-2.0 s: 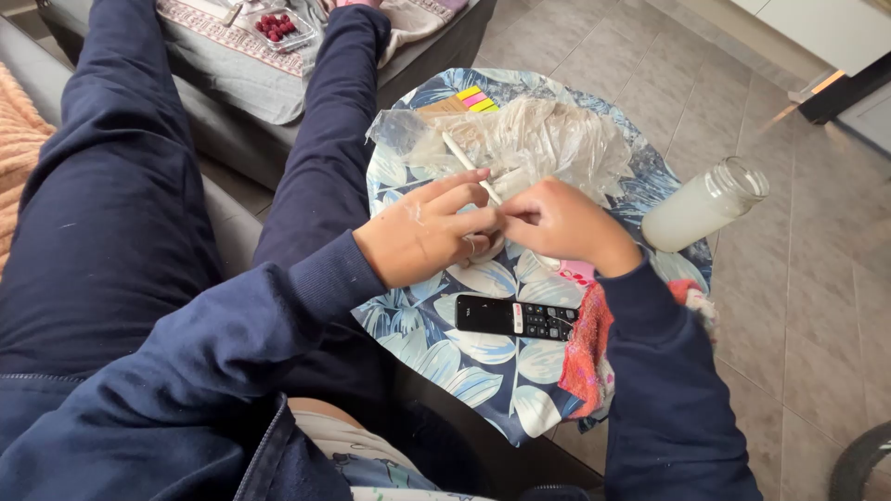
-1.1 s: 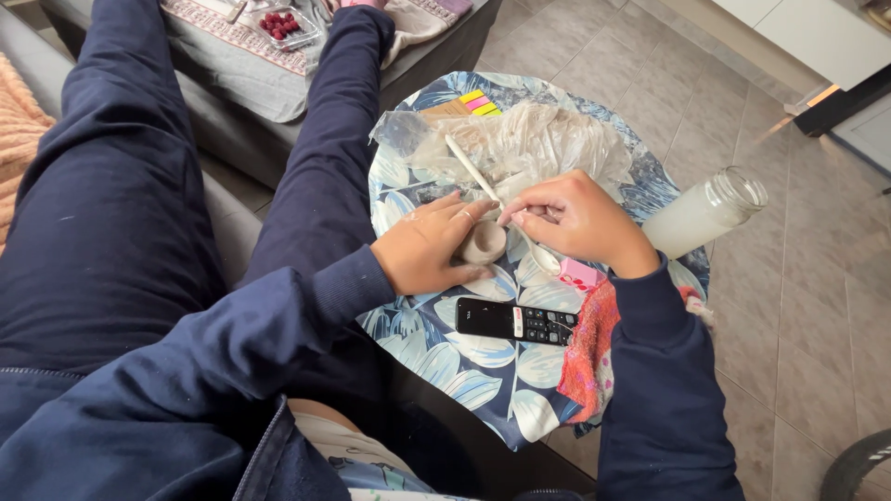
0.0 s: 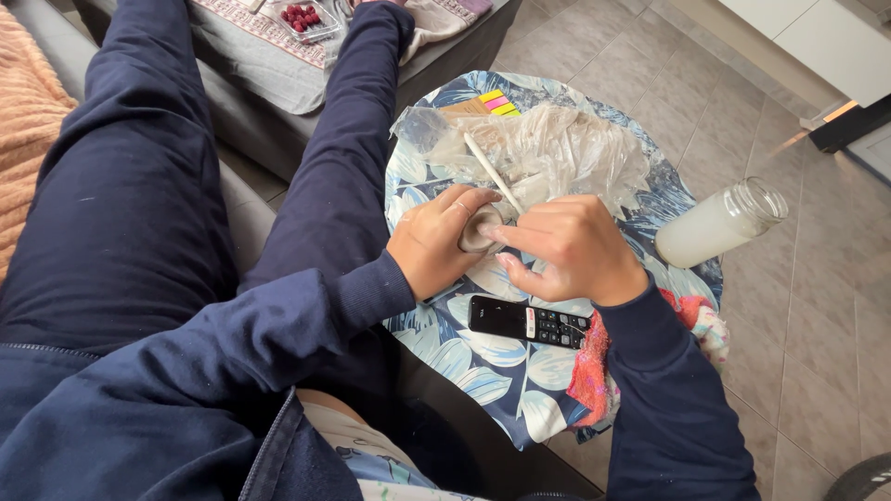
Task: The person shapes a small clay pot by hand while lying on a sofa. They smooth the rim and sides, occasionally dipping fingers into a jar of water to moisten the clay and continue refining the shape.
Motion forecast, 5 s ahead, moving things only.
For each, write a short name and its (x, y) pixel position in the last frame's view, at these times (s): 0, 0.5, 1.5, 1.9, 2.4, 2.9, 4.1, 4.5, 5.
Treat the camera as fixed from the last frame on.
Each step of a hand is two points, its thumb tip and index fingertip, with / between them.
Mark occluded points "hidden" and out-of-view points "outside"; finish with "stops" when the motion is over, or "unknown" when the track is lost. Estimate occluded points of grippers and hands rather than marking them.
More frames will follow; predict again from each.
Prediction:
small clay pot: (482, 230) (481, 232) (507, 232) (506, 235) (497, 228) (496, 223) (494, 238) stops
left hand: (496, 248)/(495, 196) (495, 243)/(497, 202) (493, 248)/(511, 197) (494, 245)/(511, 205) (493, 252)/(505, 194) (493, 253)/(498, 168) (488, 264)/(512, 209) (489, 265)/(514, 219) (491, 265)/(512, 209)
right hand: (507, 257)/(499, 237) (510, 256)/(508, 243) (514, 235)/(488, 190) (513, 230)/(490, 187) (529, 223)/(499, 172) (504, 229)/(498, 162) (503, 237)/(501, 200) (505, 234)/(512, 211) (516, 226)/(510, 205)

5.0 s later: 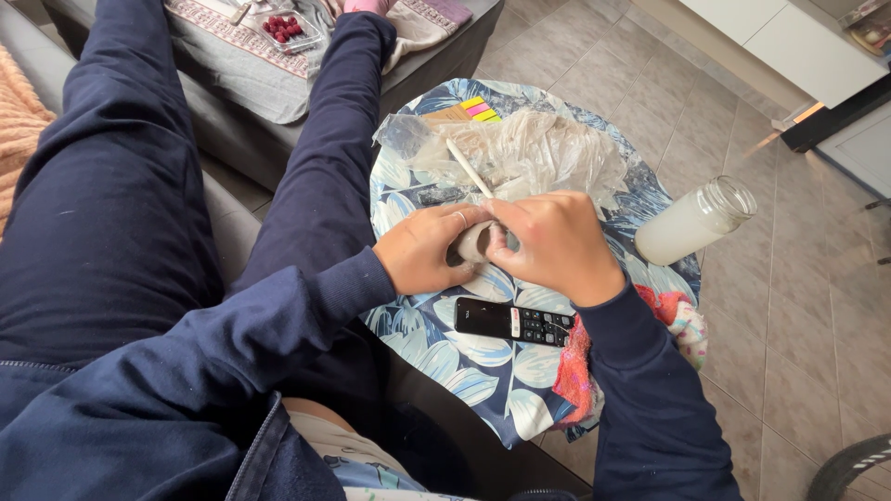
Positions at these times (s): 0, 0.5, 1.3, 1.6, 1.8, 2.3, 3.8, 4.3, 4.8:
left hand: (474, 270)/(493, 215) (484, 278)/(493, 207) (479, 264)/(475, 201) (480, 265)/(459, 171) (476, 263)/(447, 152) (476, 267)/(469, 198) (497, 249)/(496, 212) (486, 240)/(493, 218) (482, 233)/(494, 209)
right hand: (497, 230)/(490, 210) (529, 195)/(513, 188) (515, 229)/(484, 208) (511, 233)/(483, 205) (498, 237)/(471, 204) (519, 234)/(482, 209) (501, 221)/(511, 207) (495, 216)/(512, 208) (498, 207)/(521, 199)

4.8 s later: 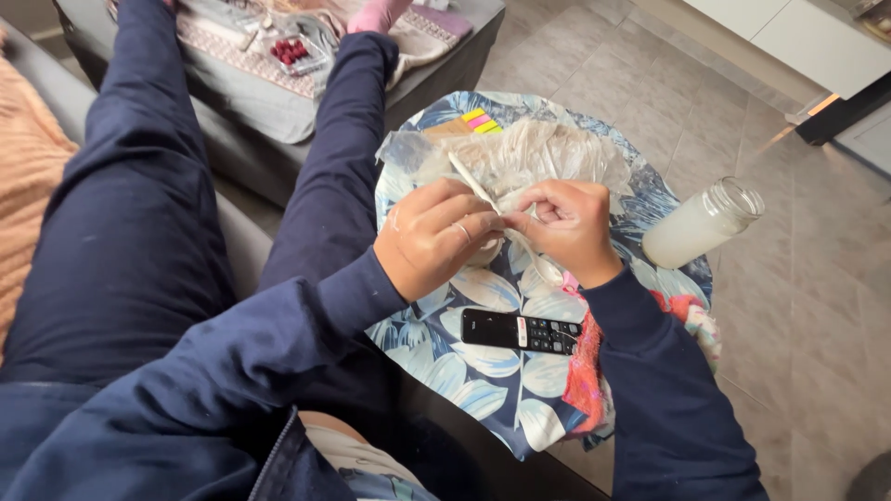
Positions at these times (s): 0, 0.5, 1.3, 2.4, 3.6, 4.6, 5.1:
left hand: (488, 243)/(498, 219) (488, 236)/(490, 218) (494, 246)/(485, 223) (481, 229)/(469, 213) (467, 198)/(490, 187) (455, 174)/(469, 194) (456, 178)/(467, 189)
right hand: (504, 216)/(527, 207) (501, 217)/(530, 209) (501, 220)/(526, 206) (499, 205)/(512, 201) (506, 197)/(496, 181) (512, 205)/(507, 192) (512, 212)/(504, 199)

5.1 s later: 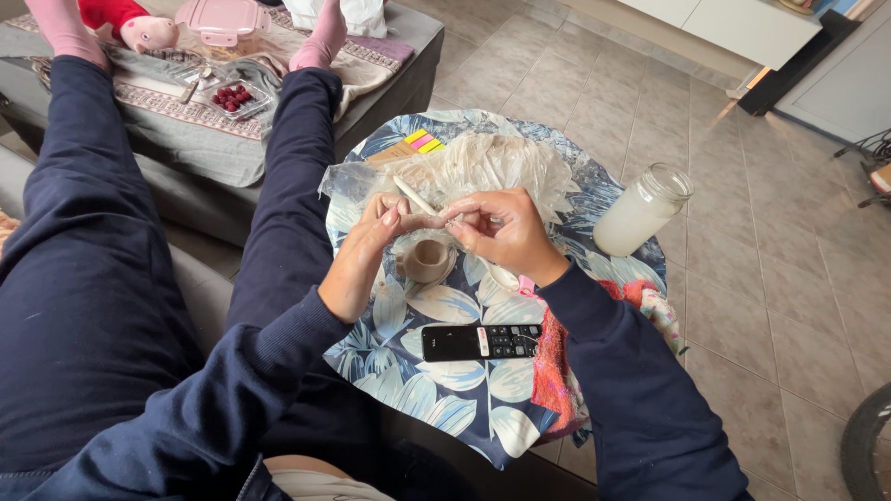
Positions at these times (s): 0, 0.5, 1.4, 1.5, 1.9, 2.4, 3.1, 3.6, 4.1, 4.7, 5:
left hand: (393, 208)/(408, 216) (396, 217)/(437, 223) (425, 266)/(433, 223) (427, 268)/(434, 223) (429, 269)/(433, 223) (428, 271)/(436, 224) (426, 278)/(434, 231) stops
right hand: (456, 230)/(447, 219) (458, 229)/(448, 218) (454, 221)/(445, 213) (453, 220)/(445, 214) (451, 219)/(443, 211) (460, 200)/(447, 193) (446, 207)/(460, 203) (455, 205)/(463, 201) (459, 201)/(464, 194) stops

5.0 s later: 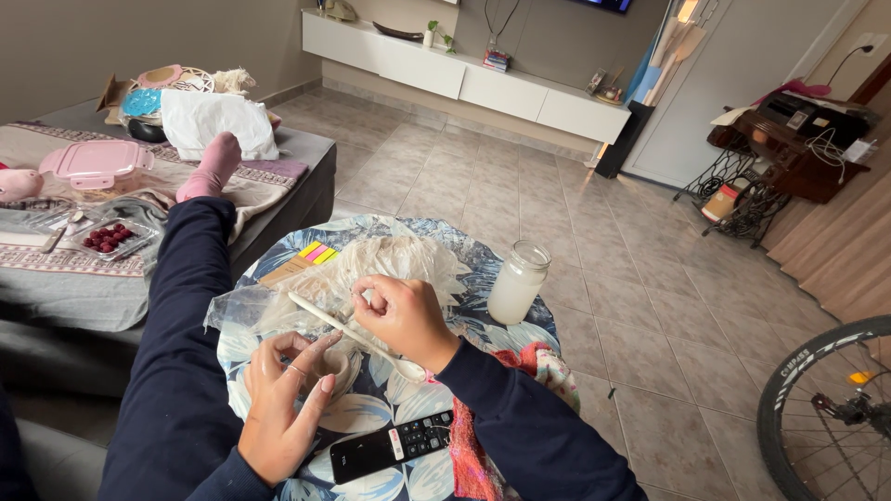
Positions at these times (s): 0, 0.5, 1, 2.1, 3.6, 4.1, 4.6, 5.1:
left hand: (332, 384)/(333, 339) (332, 383)/(335, 339) (337, 383)/(341, 350) (339, 383)/(339, 357) (349, 387)/(341, 339) (349, 389)/(300, 314) (330, 398)/(337, 354) (330, 397)/(335, 347)
right hand: (355, 301)/(357, 292) (355, 301)/(357, 292) (357, 300)/(349, 287) (358, 310)/(352, 306) (348, 307)/(352, 303) (329, 347)/(308, 334) (344, 360)/(315, 363) (364, 368)/(346, 387)

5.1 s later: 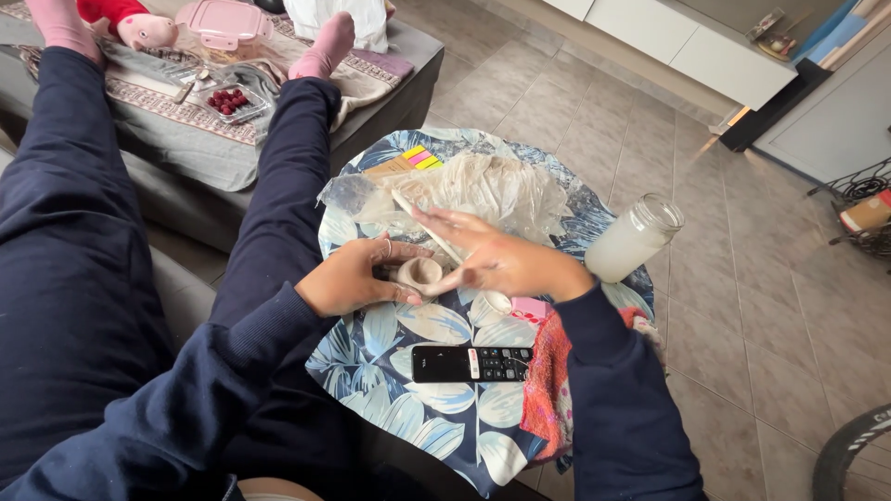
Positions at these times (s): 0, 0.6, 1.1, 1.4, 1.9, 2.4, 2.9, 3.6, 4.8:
left hand: (413, 301)/(424, 255) (439, 296)/(422, 258) (440, 299)/(426, 261) (438, 303)/(429, 264) (433, 306)/(419, 225) (438, 301)/(406, 206) (437, 300)/(394, 225) (436, 300)/(416, 256) (433, 306)/(400, 236)
right hand: (466, 284)/(433, 297) (439, 293)/(405, 267) (440, 289)/(434, 283) (449, 272)/(447, 272) (425, 269)/(414, 265) (436, 264)/(424, 249) (428, 290)/(407, 281) (457, 290)/(429, 259) (458, 330)/(422, 249)

